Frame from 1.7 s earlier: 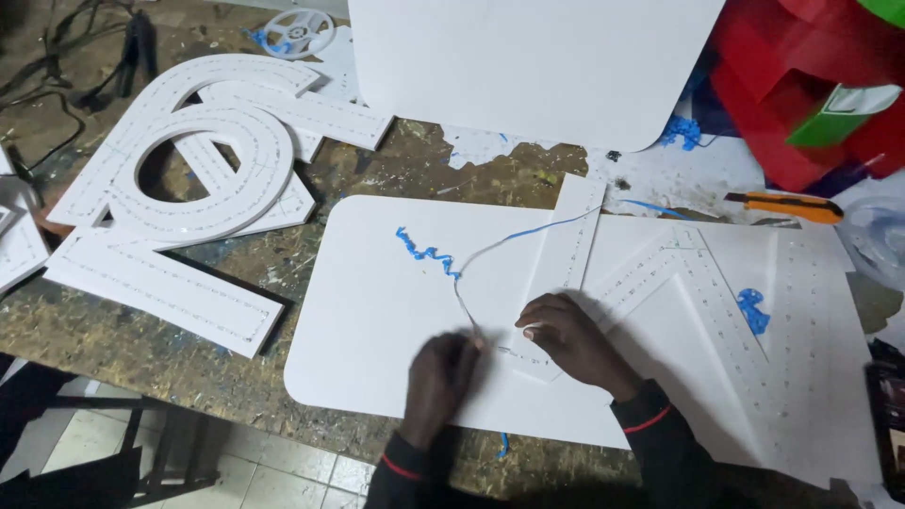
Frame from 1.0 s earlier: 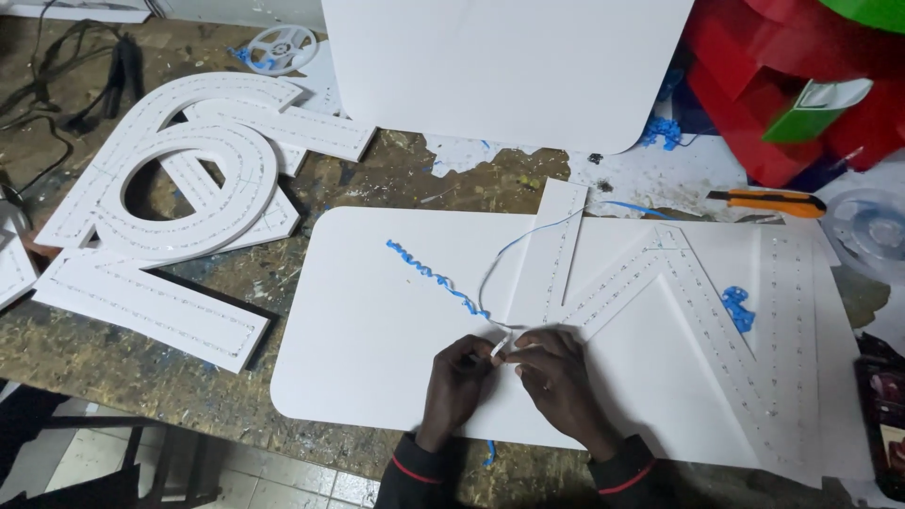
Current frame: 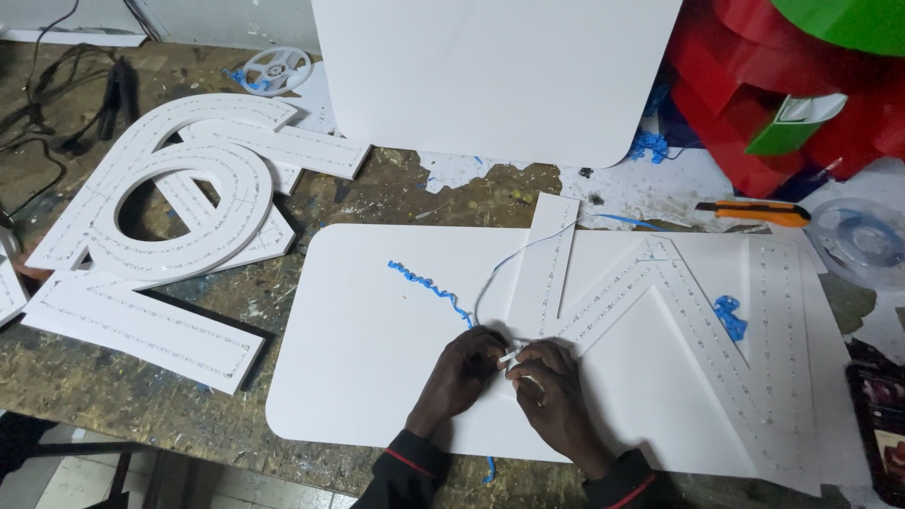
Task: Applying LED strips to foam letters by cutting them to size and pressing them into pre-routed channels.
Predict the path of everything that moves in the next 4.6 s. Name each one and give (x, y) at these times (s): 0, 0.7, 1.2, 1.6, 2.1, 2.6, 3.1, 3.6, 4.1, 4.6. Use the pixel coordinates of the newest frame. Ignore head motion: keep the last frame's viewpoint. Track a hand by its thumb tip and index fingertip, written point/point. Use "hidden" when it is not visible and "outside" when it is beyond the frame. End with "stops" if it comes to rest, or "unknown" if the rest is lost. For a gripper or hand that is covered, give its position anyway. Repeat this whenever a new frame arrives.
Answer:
white LED strip: (477, 300) (475, 296) (476, 301) (476, 306) (475, 306) (476, 292) (494, 290) (495, 284) (494, 284) (503, 280)
left hand: (491, 360)/(502, 362) (497, 353)/(506, 357) (488, 364)/(495, 368) (501, 375)/(496, 363) (496, 366)/(506, 354) (501, 363)/(507, 327) (504, 365)/(484, 338) (497, 364)/(485, 364) (490, 370)/(487, 360) (498, 366)/(489, 353)
right hand: (519, 380)/(511, 380) (512, 378)/(504, 376) (513, 377)/(504, 373) (509, 379)/(507, 379) (510, 378)/(507, 380) (509, 379)/(503, 374) (518, 368)/(516, 360) (509, 356)/(512, 356) (509, 356)/(509, 348) (505, 313)/(510, 310)

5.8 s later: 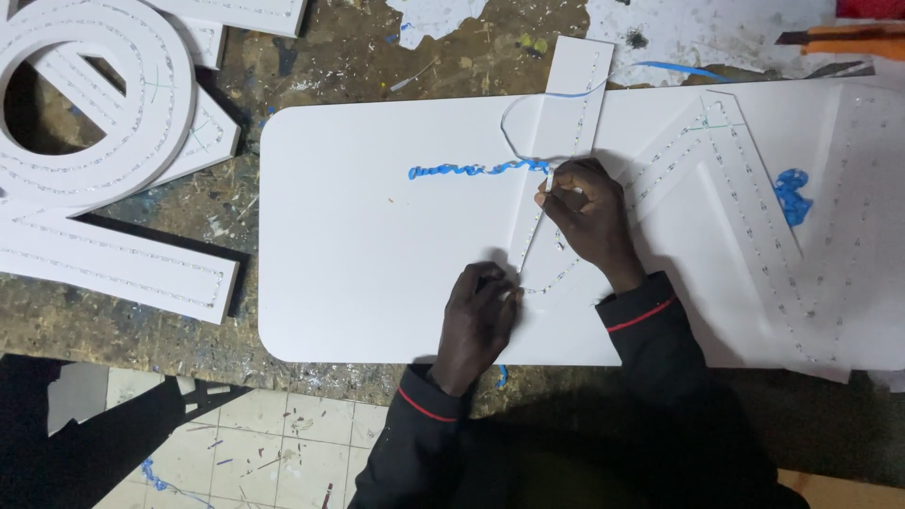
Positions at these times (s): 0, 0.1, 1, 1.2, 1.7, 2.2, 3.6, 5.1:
white foam letter W: (707, 144) (707, 144) (707, 144) (707, 144) (707, 144) (707, 144) (707, 144) (662, 190)
white LED strip: (534, 160) (538, 158) (569, 188) (569, 177) (553, 163) (552, 164) (556, 155) (528, 81)
curly blue backing tape: (475, 170) (475, 170) (475, 170) (475, 170) (475, 170) (475, 170) (475, 170) (508, 58)
left hand: (515, 293)/(514, 290) (516, 293)/(514, 289) (512, 297)/(514, 289) (512, 301)/(516, 291) (515, 302)/(517, 291) (516, 301)/(517, 292) (536, 278)/(537, 250) (536, 335)/(531, 310)
right hand: (540, 193)/(552, 195) (540, 196)/(551, 196) (548, 239)/(559, 231) (542, 215)/(550, 211) (526, 196)/(534, 195) (525, 194)/(533, 201) (526, 192)/(539, 190) (509, 29)/(513, 32)

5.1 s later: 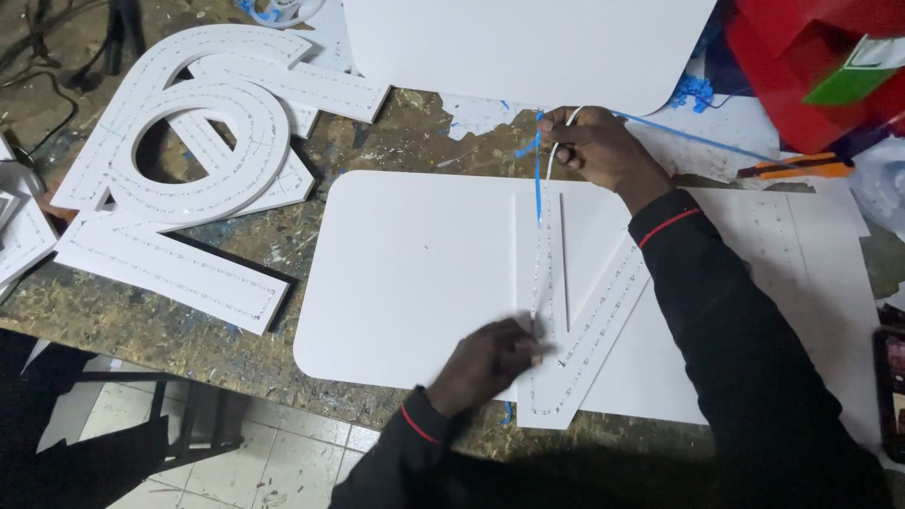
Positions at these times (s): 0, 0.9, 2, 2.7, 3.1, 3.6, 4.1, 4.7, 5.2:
white LED strip: (550, 163) (534, 184) (543, 194) (537, 191) stops
curly blue backing tape: (536, 147) (532, 135) (514, 124) stops
left hand: (546, 360)/(542, 342) (535, 101)/(537, 119) (533, 271)/(524, 236) (532, 272)/(523, 240) (532, 270)/(523, 240) (532, 272)/(524, 240) (519, 238)/(526, 212) (529, 287)/(539, 254) (531, 282)/(540, 259)
right hand: (540, 126)/(542, 129) (550, 201)/(541, 186) (542, 188)/(546, 185) (534, 190)/(538, 188) (534, 191)/(537, 189) (532, 192)/(537, 190) (532, 191)/(536, 188) (533, 191)/(538, 188) (533, 192)/(550, 160)

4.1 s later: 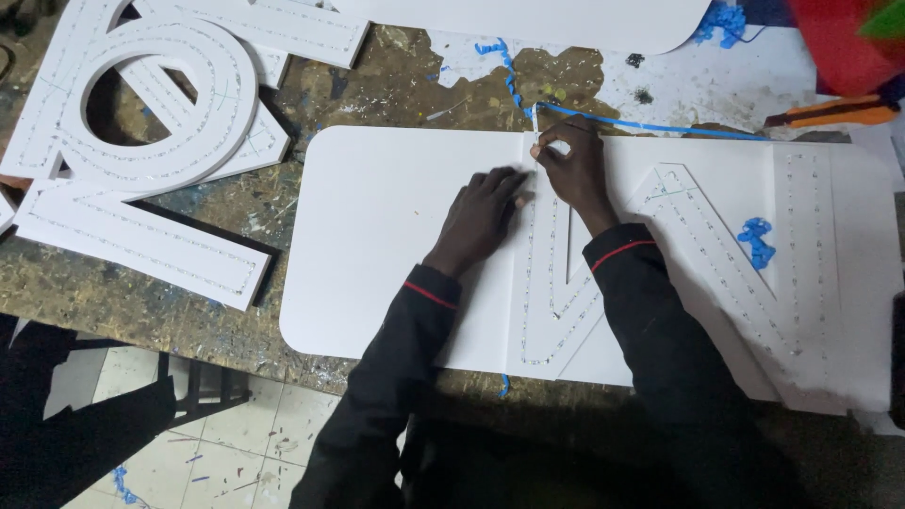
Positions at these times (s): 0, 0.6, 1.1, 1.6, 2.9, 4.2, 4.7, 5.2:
white foam letter W: (665, 206) (665, 206) (665, 206) (670, 220) (663, 237) stops
white LED strip: (536, 150) (539, 149) (541, 148) (545, 150) (536, 178) (534, 181) stops
left hand: (520, 203)/(527, 173) (530, 259)/(542, 223) (533, 252)/(542, 226) (546, 171)/(539, 138) (534, 189)/(524, 181) (524, 191)/(521, 185) stops
right hand: (534, 150)/(539, 146) (535, 150)/(541, 146) (535, 151)/(555, 114) (556, 193)/(542, 170) (549, 174)/(532, 175) (539, 177)/(523, 169) (542, 181)/(533, 184) (549, 185)/(534, 191)

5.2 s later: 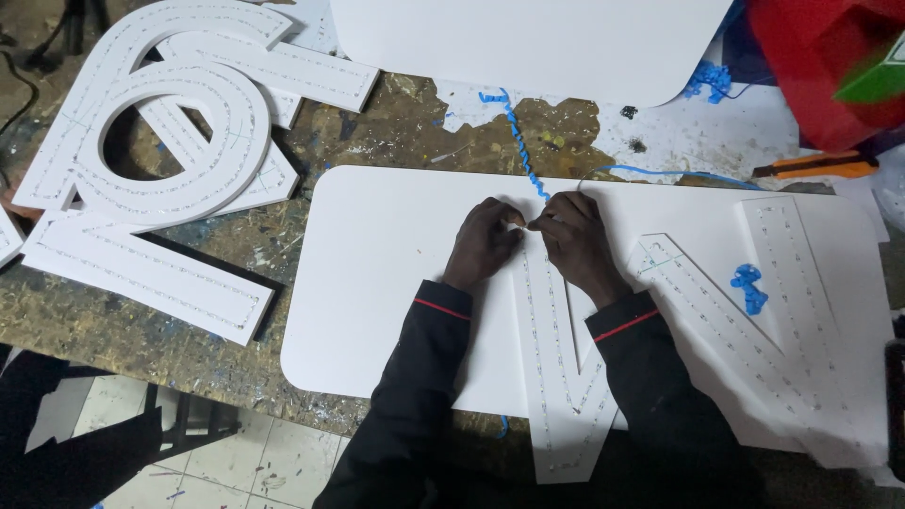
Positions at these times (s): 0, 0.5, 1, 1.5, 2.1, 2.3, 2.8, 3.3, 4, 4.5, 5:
white LED strip: (529, 226) (530, 225) (540, 226) (545, 221) (548, 221) (546, 220) (550, 223) (579, 196) (562, 211) stops
orange utility knife: (819, 167) (819, 167) (819, 167) (819, 167) (819, 167) (819, 167) (819, 167) (819, 167) (819, 167) (804, 179) (676, 267)
left hand: (522, 234)/(522, 224) (522, 234)/(523, 228) (516, 236)/(522, 229) (533, 223)/(517, 226) (540, 227)/(520, 221) (540, 227)/(521, 220) (547, 227)/(519, 222) (583, 218)/(586, 208) (781, 166)/(765, 151) (769, 181)/(760, 165) (666, 256)/(669, 243)
right hand: (546, 225)/(532, 231) (552, 232)/(535, 235) (550, 232)/(539, 213) (564, 220)/(550, 226) (559, 227)/(554, 214) (565, 225)/(553, 219) (572, 232)/(552, 230) (681, 234)/(673, 217) (761, 243)/(761, 229) (765, 240)/(763, 226) (652, 273)/(654, 234)

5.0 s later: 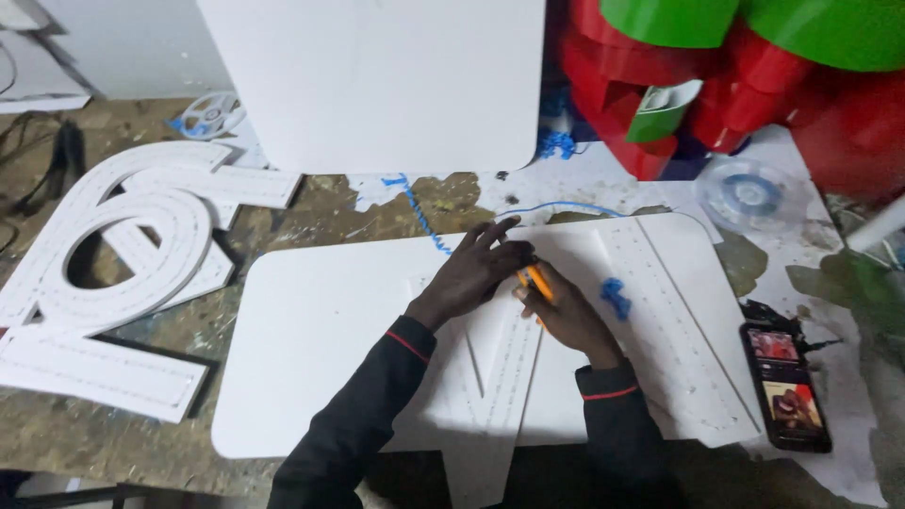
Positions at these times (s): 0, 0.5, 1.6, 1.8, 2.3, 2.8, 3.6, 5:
white LED strip: (460, 254) (471, 262) (466, 269) (466, 269) (476, 272) (477, 275) (479, 270) (461, 244)
orange utility knife: (536, 283) (457, 293) (440, 292) (439, 292) (442, 292) (448, 294) (453, 299) (529, 312)
left hand: (520, 274)/(525, 264) (434, 267)/(431, 264) (430, 274)/(432, 273) (427, 275)/(432, 273) (446, 268)/(444, 274) (453, 269)/(437, 278) (445, 284)/(448, 270) (448, 250)/(453, 242)
right hand: (518, 290)/(517, 260) (460, 320)/(462, 282) (449, 321)/(444, 286) (446, 318)/(441, 285) (447, 317)/(442, 283) (461, 320)/(443, 277) (452, 321)/(458, 283) (517, 326)/(529, 307)

